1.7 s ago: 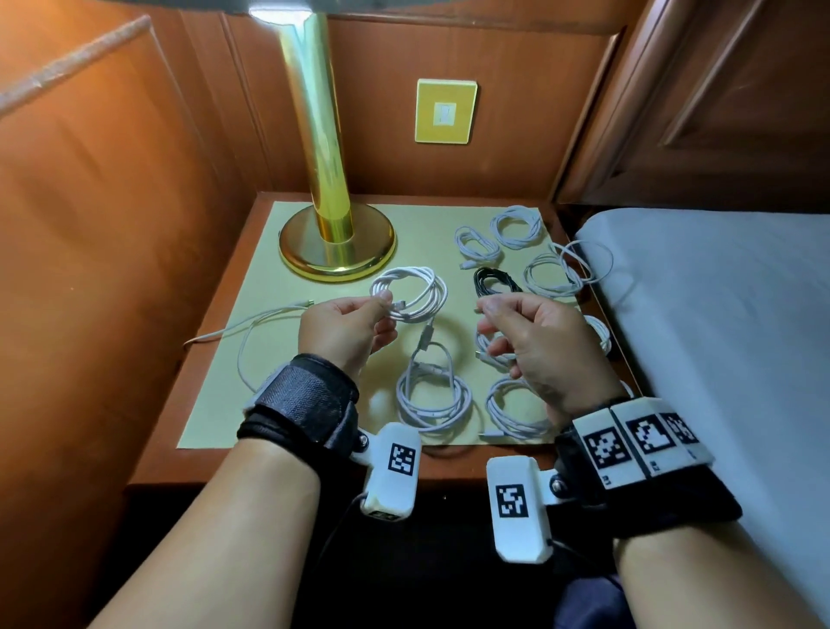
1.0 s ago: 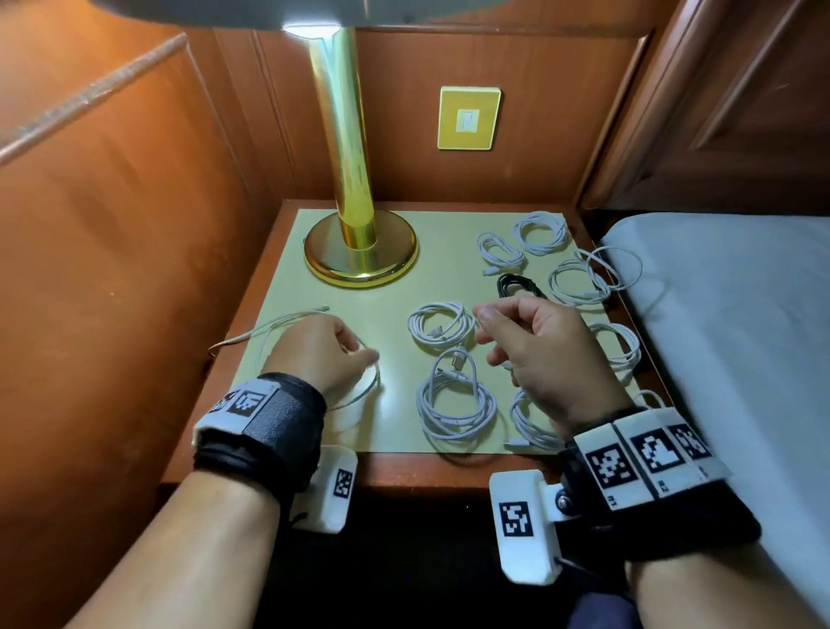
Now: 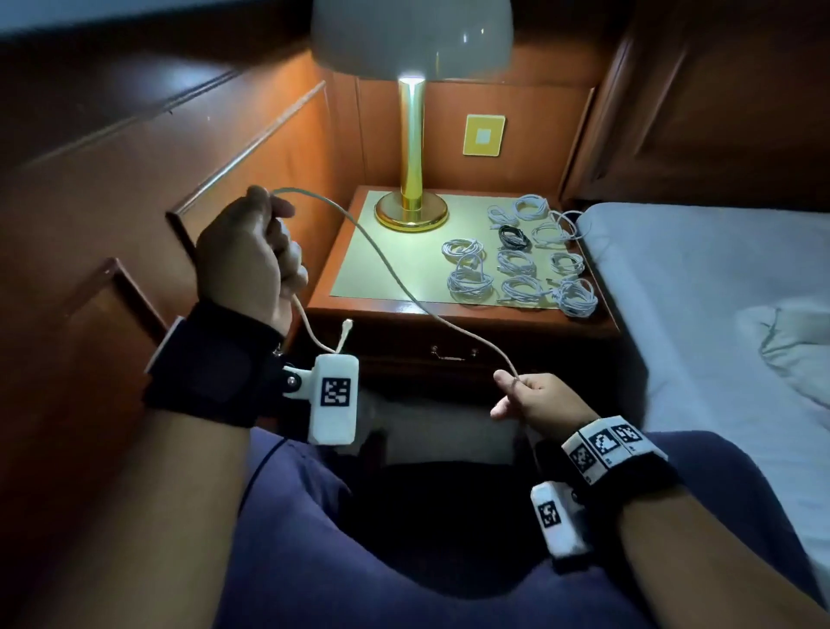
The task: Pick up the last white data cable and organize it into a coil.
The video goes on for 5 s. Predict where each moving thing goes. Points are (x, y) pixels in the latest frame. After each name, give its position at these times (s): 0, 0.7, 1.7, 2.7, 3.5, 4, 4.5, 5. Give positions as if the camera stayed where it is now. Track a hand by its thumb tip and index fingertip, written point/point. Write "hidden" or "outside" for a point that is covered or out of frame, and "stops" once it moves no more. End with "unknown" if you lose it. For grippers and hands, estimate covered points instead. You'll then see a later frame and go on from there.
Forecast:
off-white USB cable: (370, 240) (496, 395) (483, 326) (503, 398) (484, 424) (486, 416) (478, 406) (488, 407)
left hand: (258, 196)/(285, 218) (483, 396)/(496, 379) (382, 342)/(381, 354) (471, 393)/(476, 354) (464, 384)/(465, 402) (473, 384)/(472, 398) (463, 377)/(465, 384) (474, 386)/(468, 396)
right hand: (499, 370)/(502, 413) (512, 403)/(501, 422) (593, 366)/(577, 350) (531, 435)/(485, 417) (488, 420)/(503, 421) (496, 402)/(514, 414) (500, 392)/(497, 388) (510, 395)/(499, 402)

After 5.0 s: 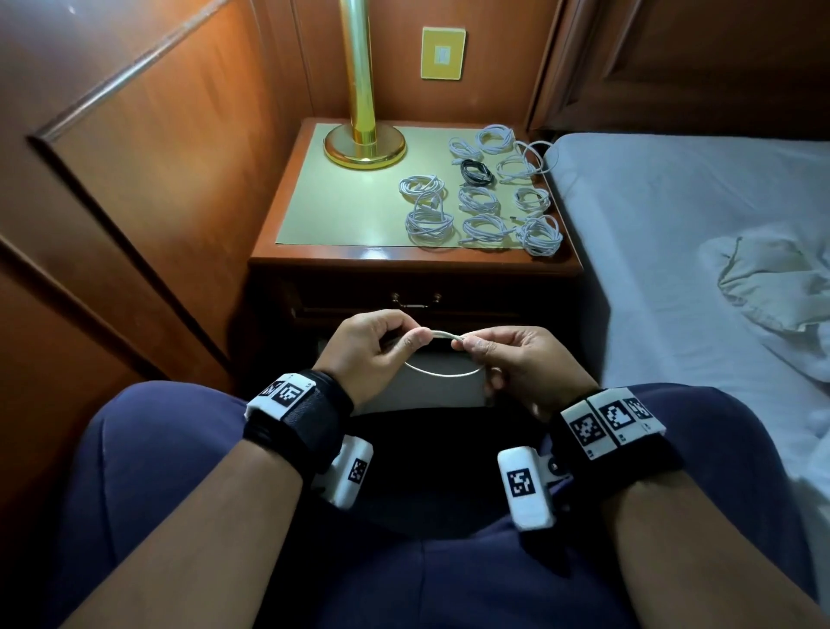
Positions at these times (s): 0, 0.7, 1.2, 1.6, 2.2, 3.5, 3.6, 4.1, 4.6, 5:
off-white USB cable: (441, 353) (419, 344) (450, 314) (491, 280) (449, 328) (476, 298) (474, 310) (453, 341) (445, 337) (446, 332)
left hand: (427, 331)/(422, 343) (405, 313)/(403, 318) (403, 301)/(409, 297) (387, 299)/(380, 309) (442, 330)/(428, 327) (416, 338)/(429, 338) (432, 346)/(453, 345) (415, 311)/(419, 302) (439, 328)/(439, 325) (435, 320)/(442, 343)
right hand: (465, 339)/(454, 346) (480, 340)/(464, 347) (485, 307)/(471, 321) (510, 286)/(490, 295) (460, 334)/(461, 358) (494, 295)/(485, 320) (480, 307)/(473, 331) (469, 310)/(486, 347) (470, 305)/(475, 347) (468, 299)/(459, 339)

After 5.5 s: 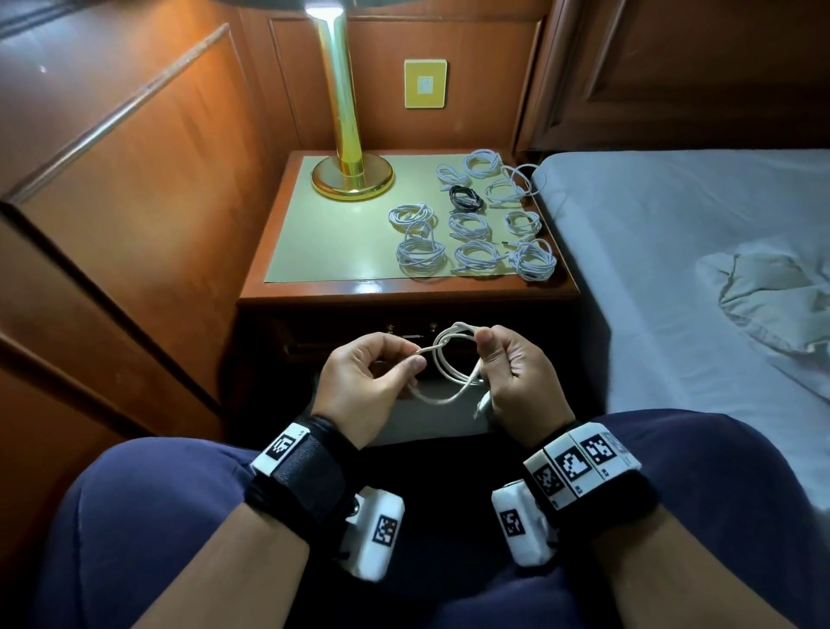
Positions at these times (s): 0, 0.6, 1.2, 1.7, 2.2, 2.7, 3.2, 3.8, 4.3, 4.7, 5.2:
off-white USB cable: (453, 361) (450, 357) (443, 365) (442, 370) (455, 364) (441, 370) (442, 364) (428, 371) (436, 352) (431, 356) (438, 345)
left hand: (419, 358)/(417, 356) (410, 360)/(427, 353) (432, 366)/(450, 371) (438, 380)/(441, 372) (442, 379)/(442, 356) (442, 386)/(445, 361) (433, 387)/(420, 366) (433, 370)/(423, 379) (415, 360)/(413, 341) (413, 364)/(399, 344) (417, 355)/(417, 341)
right hand: (480, 329)/(483, 370) (486, 327)/(485, 372) (472, 334)/(469, 373) (469, 338)/(460, 374) (479, 331)/(473, 368) (468, 334)/(461, 372) (465, 342)/(465, 380) (450, 356)/(449, 390) (460, 348)/(454, 360) (449, 352)/(443, 363) (461, 342)/(455, 349)

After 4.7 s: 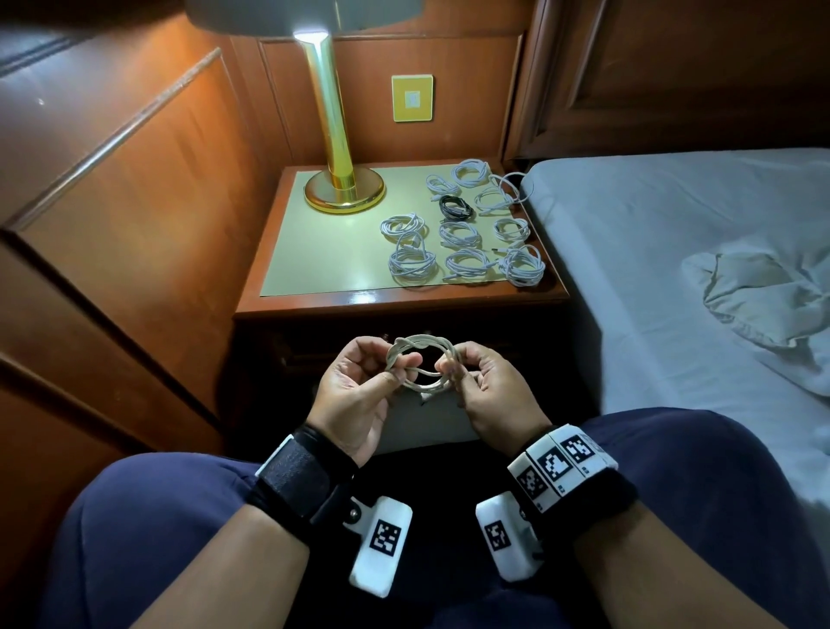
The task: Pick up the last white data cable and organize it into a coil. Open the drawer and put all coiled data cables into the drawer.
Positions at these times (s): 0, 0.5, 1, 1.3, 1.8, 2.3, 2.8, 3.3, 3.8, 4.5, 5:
off-white USB cable: (423, 363) (429, 352) (421, 361) (407, 324) (359, 266) (350, 259) stops
wooden drawer: (403, 335) (403, 335) (403, 335) (403, 335) (403, 335) (403, 335) (403, 335) (403, 335) (403, 335) (406, 351) (409, 376)
left hand: (404, 371)/(390, 352) (408, 362)/(408, 349) (411, 374)/(411, 368) (399, 333)/(393, 311) (342, 261)/(334, 261) (349, 259)/(342, 263) (421, 346)/(414, 339) (431, 360)/(419, 358) (436, 382)/(416, 357) (389, 365)/(376, 332) (386, 397)/(377, 366)
right hand: (440, 358)/(434, 370) (451, 348)/(446, 355) (441, 351)/(437, 362) (425, 308)/(423, 323) (391, 257)/(387, 267) (391, 272)/(390, 274) (440, 324)/(441, 328) (478, 329)/(480, 326) (455, 337)/(460, 317) (435, 367)/(441, 330) (445, 394)/(443, 361)

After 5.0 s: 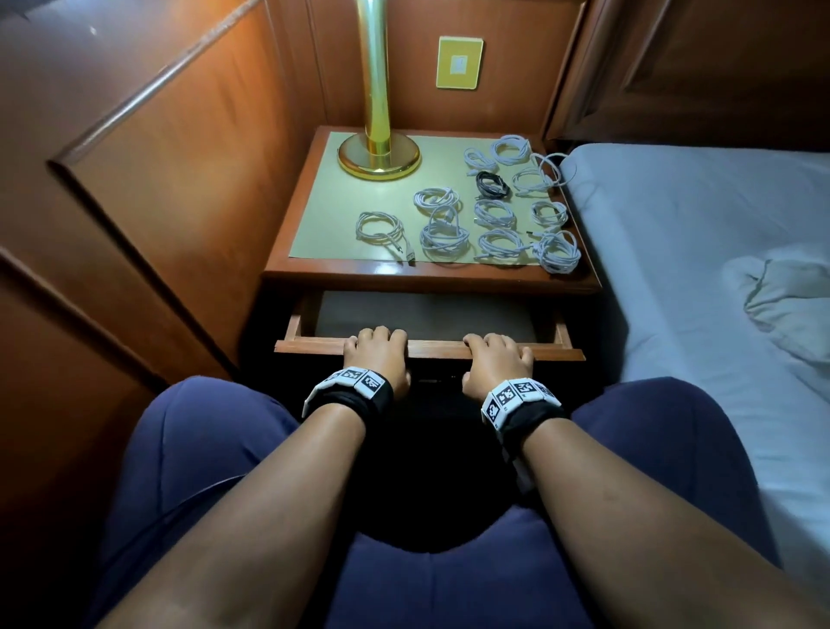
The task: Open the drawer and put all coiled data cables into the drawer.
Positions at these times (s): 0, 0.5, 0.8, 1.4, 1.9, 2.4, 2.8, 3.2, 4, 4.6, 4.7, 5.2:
off-white USB cable: (380, 230) (380, 230) (380, 230) (380, 230) (390, 276) (380, 342) (363, 363) (346, 384) stops
wooden drawer: (431, 353) (433, 395) (431, 415) stops
thick white coiled cable: (444, 237) (444, 237) (444, 237) (444, 237) (437, 262) (438, 350) (409, 353) (403, 366) (397, 378) stops
white coiled cable: (501, 244) (501, 244) (501, 244) (501, 244) (501, 244) (501, 244) (501, 244) (501, 244) (501, 244) (497, 266) (487, 282) (458, 369)
large white coiled cable: (558, 252) (558, 252) (558, 252) (558, 252) (558, 252) (558, 252) (558, 252) (558, 252) (558, 252) (564, 282) (557, 290) (520, 370)
left hand: (406, 371)/(399, 340) (408, 419)/(400, 393) (394, 362)/(397, 359) (379, 281)/(388, 232) (377, 284)/(386, 280) (363, 336)/(367, 337) (362, 346)/(370, 342) (345, 358)/(330, 356) (454, 245)/(447, 254) (487, 260)/(476, 264) (480, 272)/(471, 275) (458, 351)/(447, 344)
right hand: (466, 374)/(466, 341) (470, 418)/(472, 389) (458, 362)/(462, 335) (433, 275)/(432, 228) (442, 276)/(437, 266) (447, 347)/(441, 351) (443, 347)/(437, 342) (439, 365)/(410, 362) (571, 244)/(582, 247) (573, 272)/(579, 274) (564, 277)/(568, 277) (521, 351)/(526, 345)

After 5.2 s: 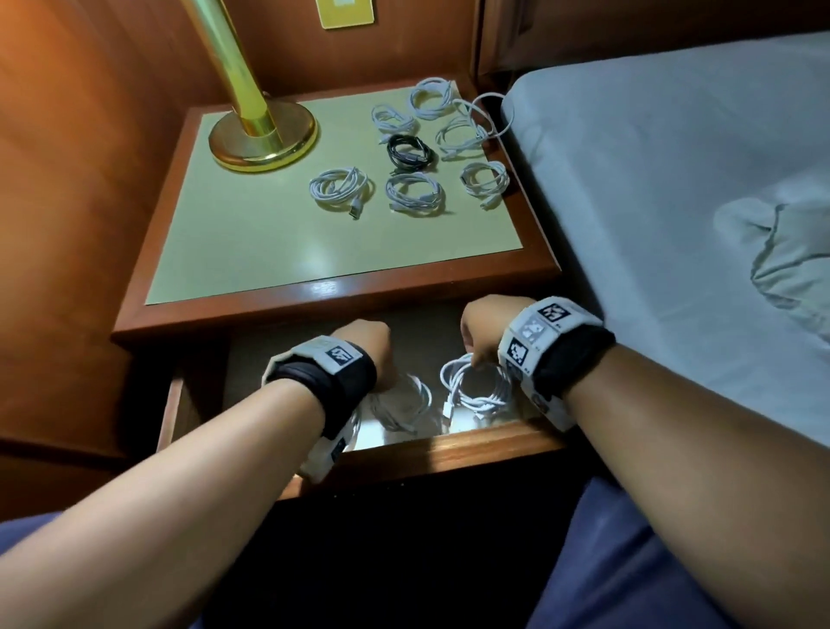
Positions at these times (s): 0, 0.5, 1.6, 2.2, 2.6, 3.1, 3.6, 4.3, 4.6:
white data cable: (338, 187) (338, 187) (345, 218) (256, 348) (252, 363) (266, 365) (261, 396) stops
white coiled cable: (399, 401) (401, 420) stops
large white coiled cable: (476, 386) (472, 406) stops
small white coiled cable: (484, 180) (484, 180) (482, 201) (391, 308) (359, 352) (334, 351) (332, 362) stops
left hand: (393, 380)/(380, 372) (386, 351)/(385, 355) (333, 245)/(332, 227) (240, 379)/(232, 370) (248, 384)/(233, 377) (233, 377)/(231, 374) (278, 326)/(268, 342) (388, 232)/(395, 146) (368, 209)/(372, 130)
right hand: (471, 368)/(477, 358) (458, 335)/(455, 337) (483, 223)/(485, 215) (397, 336)/(403, 326) (353, 365)/(367, 355) (337, 364)/(353, 355) (348, 312)/(339, 318) (481, 239)/(484, 221) (465, 253)/(438, 181)

